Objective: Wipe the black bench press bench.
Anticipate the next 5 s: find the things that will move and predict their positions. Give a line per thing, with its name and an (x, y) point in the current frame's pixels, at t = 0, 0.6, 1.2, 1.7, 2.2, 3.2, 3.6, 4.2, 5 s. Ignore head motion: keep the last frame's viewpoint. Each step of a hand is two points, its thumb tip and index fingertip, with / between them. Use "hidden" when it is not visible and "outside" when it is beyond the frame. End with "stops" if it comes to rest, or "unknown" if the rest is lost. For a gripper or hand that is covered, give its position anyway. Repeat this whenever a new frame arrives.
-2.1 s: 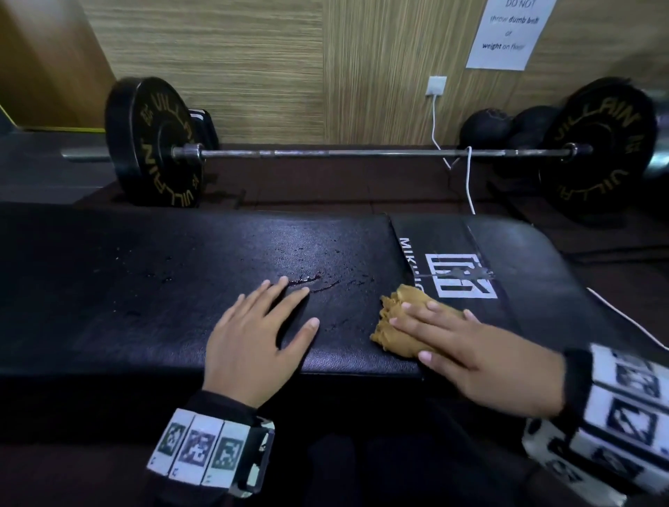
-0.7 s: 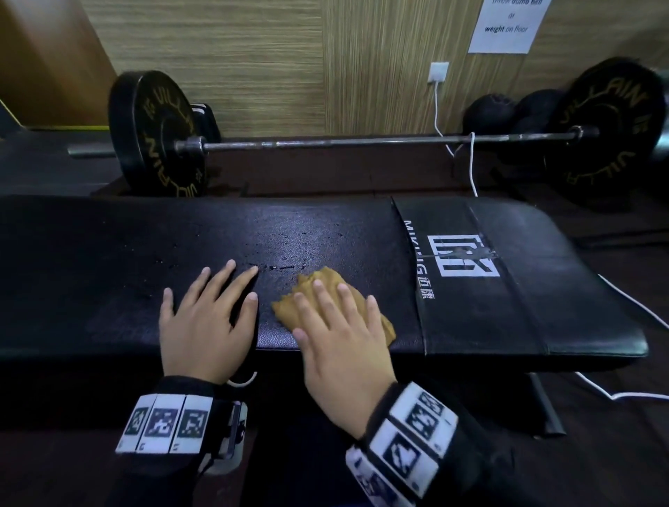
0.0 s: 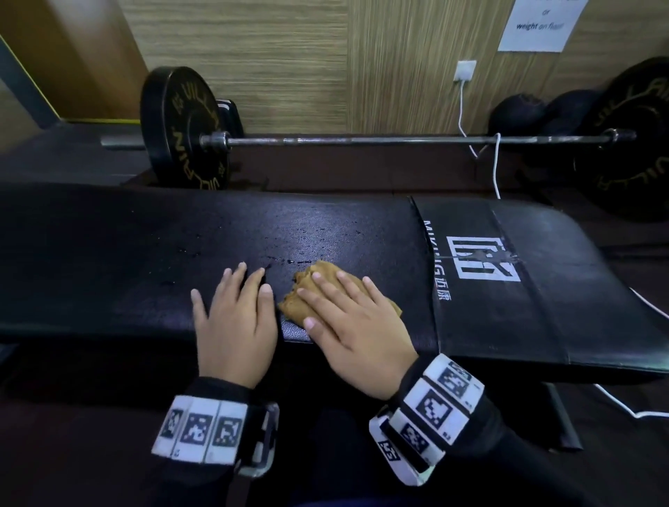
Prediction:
yellow-brown cleaning cloth: (332, 298) (339, 312) (315, 346) (266, 339) (206, 296) (243, 264) (257, 315) (258, 260) (297, 310)
left hand: (265, 286)/(264, 268) (383, 307)/(343, 286) (360, 320)/(272, 320) (291, 313)/(222, 316) (225, 268)/(191, 254) (275, 265)/(257, 243) (286, 336)/(286, 300) (287, 265)/(269, 239) (212, 267)/(215, 243)
right hand: (306, 319)/(297, 283) (419, 289)/(415, 270) (424, 290)/(418, 269) (399, 290)/(399, 273) (385, 294)/(386, 274) (387, 294)/(387, 275) (385, 297)/(386, 274) (386, 296)/(386, 275) (305, 277)/(326, 270)

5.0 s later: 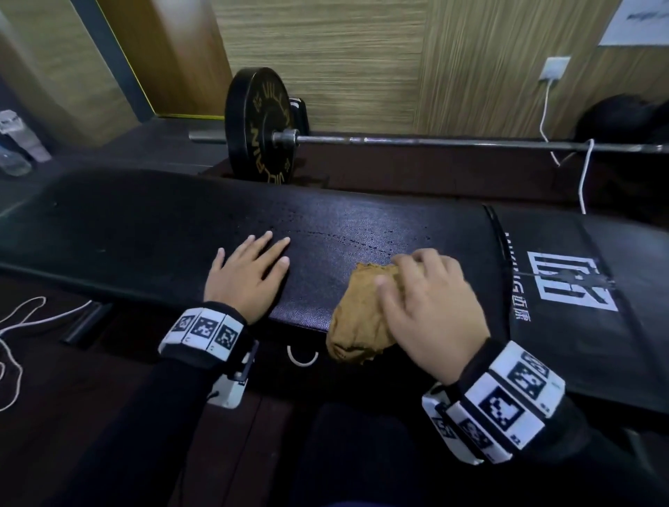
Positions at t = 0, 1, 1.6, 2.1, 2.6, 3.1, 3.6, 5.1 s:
yellow-brown cleaning cloth: (366, 310) (414, 221) (362, 235) (398, 254) (423, 213) (429, 217) (422, 219) (249, 191)
left hand: (284, 258)/(288, 237) (285, 261)/(286, 238) (285, 262)/(285, 238) (288, 261)/(286, 239) (234, 241)/(223, 221) (233, 236)/(220, 216) (246, 240)/(216, 211) (242, 242)/(204, 218)
right hand: (379, 279)/(396, 274) (405, 222)/(401, 192) (354, 245)/(337, 219) (387, 258)/(373, 229) (410, 204)/(414, 189) (414, 203)/(411, 199) (414, 205)/(411, 202) (250, 190)/(237, 178)

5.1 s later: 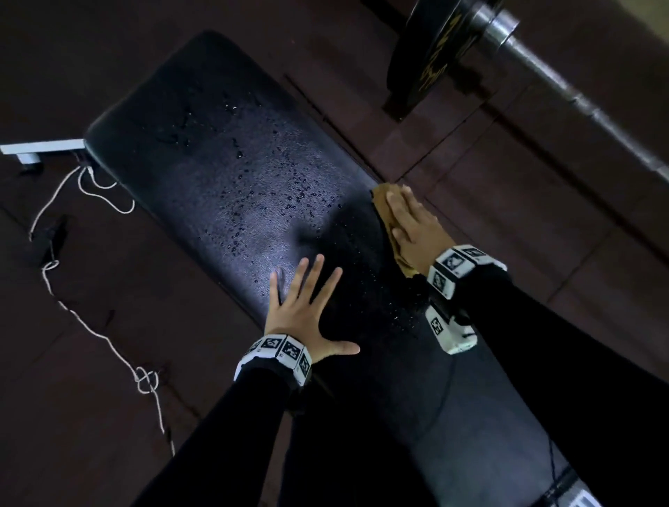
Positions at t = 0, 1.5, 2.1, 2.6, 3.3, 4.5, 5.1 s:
yellow-brown cleaning cloth: (395, 227) (418, 254) (379, 304) (354, 275) (368, 290) (281, 310) (253, 315)
left hand: (362, 346)/(336, 266) (358, 348)/(317, 274) (418, 332)/(379, 282) (384, 296)/(356, 255) (392, 314)/(376, 273) (315, 321)/(281, 298) (272, 300)/(225, 300)
right hand: (398, 230)/(392, 193) (422, 265)/(417, 230) (446, 312)/(464, 279) (454, 310)/(477, 277) (453, 310)/(475, 276) (427, 291)/(455, 258) (368, 257)/(414, 221)

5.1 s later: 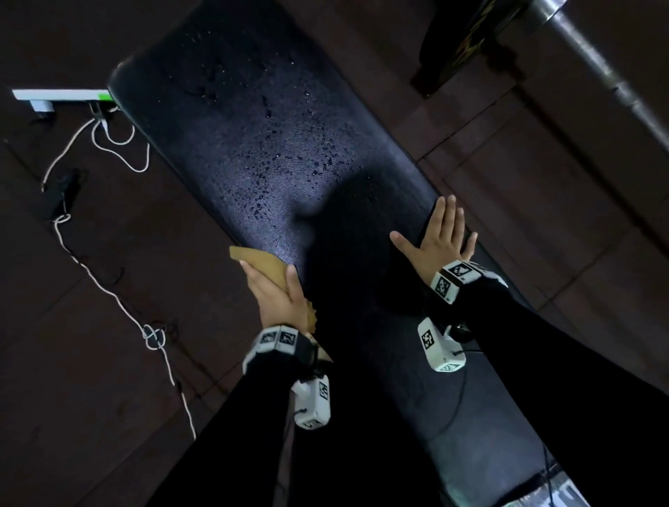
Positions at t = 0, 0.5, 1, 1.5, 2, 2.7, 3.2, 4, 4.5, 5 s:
yellow-brown cleaning cloth: (272, 280) (249, 245) (198, 161) (297, 219) (215, 148) (272, 183) (300, 210) (295, 206) (347, 142) (293, 169)
left hand: (292, 266)/(245, 263) (279, 240)/(230, 235) (232, 173)/(189, 151) (316, 244)/(307, 207) (245, 164)/(218, 135) (303, 203)/(275, 170) (246, 172)/(232, 140) (241, 164)/(210, 130) (240, 160)/(211, 127) (236, 151)/(213, 130)
right hand: (391, 232)/(441, 199) (391, 231)/(441, 199) (390, 231)/(440, 199) (390, 231)/(440, 199) (390, 231)/(440, 199) (390, 230)/(440, 199) (361, 216)/(375, 173) (282, 227)/(288, 199) (338, 155)/(338, 127) (288, 193)/(280, 169)

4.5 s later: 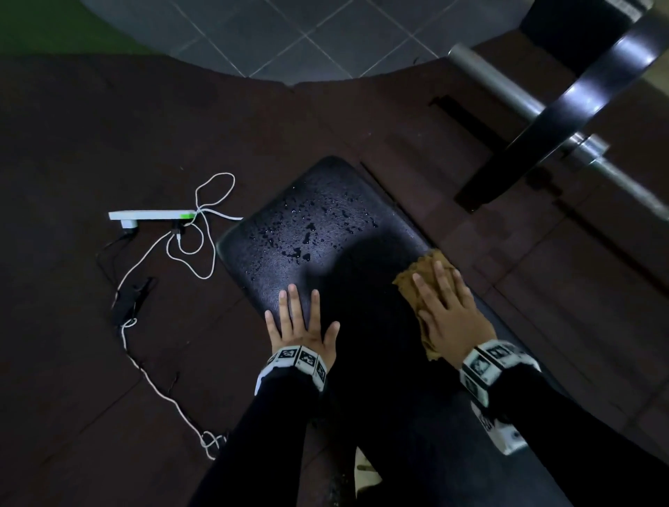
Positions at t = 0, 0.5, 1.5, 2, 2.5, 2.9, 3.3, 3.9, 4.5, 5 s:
yellow-brown cleaning cloth: (429, 296) (377, 321) (438, 292) (513, 363) (486, 334) (450, 297) (404, 243) (329, 184) (358, 200) (356, 235)
left hand: (333, 319)/(306, 287) (331, 314)/(305, 286) (341, 322)/(312, 290) (337, 319)/(308, 290) (340, 321)/(313, 289) (302, 263)/(269, 231) stops
right hand: (422, 310)/(418, 279) (376, 348)/(364, 319) (429, 300)/(426, 265) (511, 353)/(521, 331) (485, 322)/(492, 299) (450, 286)/(459, 265) (402, 231)/(409, 208) (321, 212)/(310, 182) (357, 205)/(353, 173) (353, 265)/(339, 238)

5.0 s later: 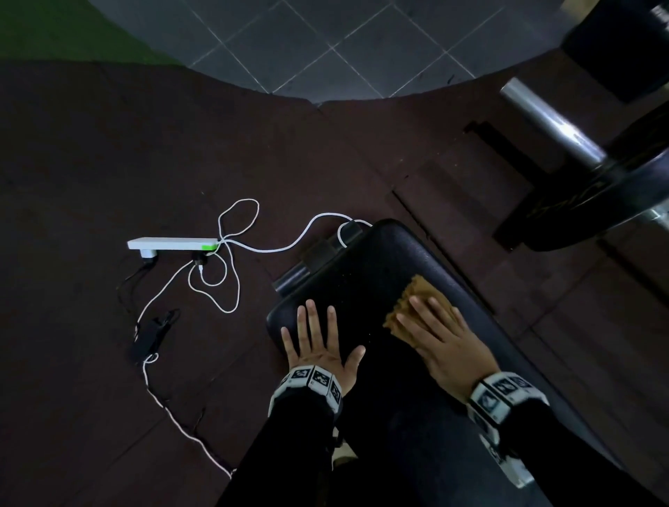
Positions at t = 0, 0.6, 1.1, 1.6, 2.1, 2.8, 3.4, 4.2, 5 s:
yellow-brown cleaning cloth: (421, 314) (384, 247) (404, 344) (401, 305) (324, 352) (330, 332) (324, 294) (366, 461) (361, 456)
left hand: (360, 342)/(324, 305) (360, 341)/(323, 304) (367, 347)/(330, 309) (434, 341)/(408, 295) (360, 378)/(331, 345) (356, 357)/(339, 327) (349, 314)/(334, 285) (390, 461)/(346, 450) (379, 451)/(342, 443)
right hand: (419, 349)/(400, 315) (378, 276)/(363, 243) (419, 361)/(431, 321) (461, 340)/(500, 314) (465, 341)/(502, 313) (461, 338)/(494, 314) (460, 336)/(496, 314) (459, 336)/(495, 308) (458, 335)/(493, 307)

